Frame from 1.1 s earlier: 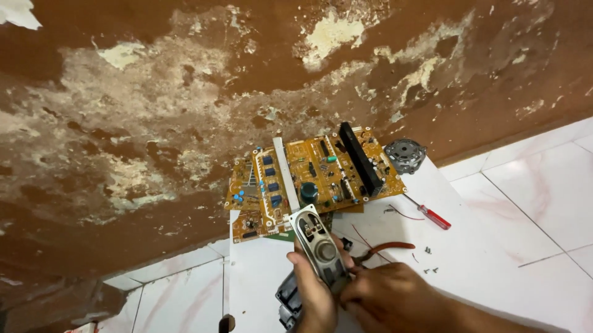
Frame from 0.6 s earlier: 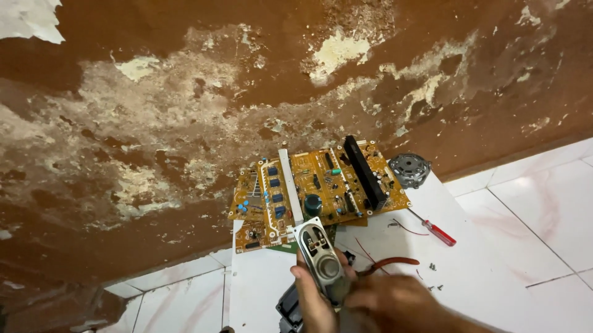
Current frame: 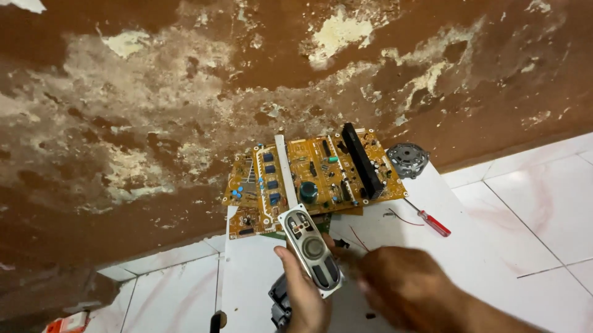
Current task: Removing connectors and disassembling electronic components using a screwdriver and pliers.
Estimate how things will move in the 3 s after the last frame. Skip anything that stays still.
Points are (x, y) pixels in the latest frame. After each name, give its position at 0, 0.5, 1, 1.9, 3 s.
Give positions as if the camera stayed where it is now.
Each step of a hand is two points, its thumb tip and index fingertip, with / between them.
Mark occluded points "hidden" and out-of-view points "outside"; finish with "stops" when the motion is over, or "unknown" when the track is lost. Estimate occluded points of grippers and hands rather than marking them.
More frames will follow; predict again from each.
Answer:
oblong metal speaker: (311, 249) (311, 249) (334, 262) (363, 274) (333, 252)
brush with orange handle: (353, 272) (342, 298) (399, 287) (425, 285) (405, 291)
left hand: (275, 252)/(325, 240) (276, 255)/(334, 245) (309, 268)/(326, 256) (352, 250)/(385, 263) (293, 265)/(351, 240)
right hand: (362, 276)/(356, 267) (359, 301)/(348, 296) (376, 271)/(367, 275) (390, 262)/(379, 247) (370, 282)/(359, 265)

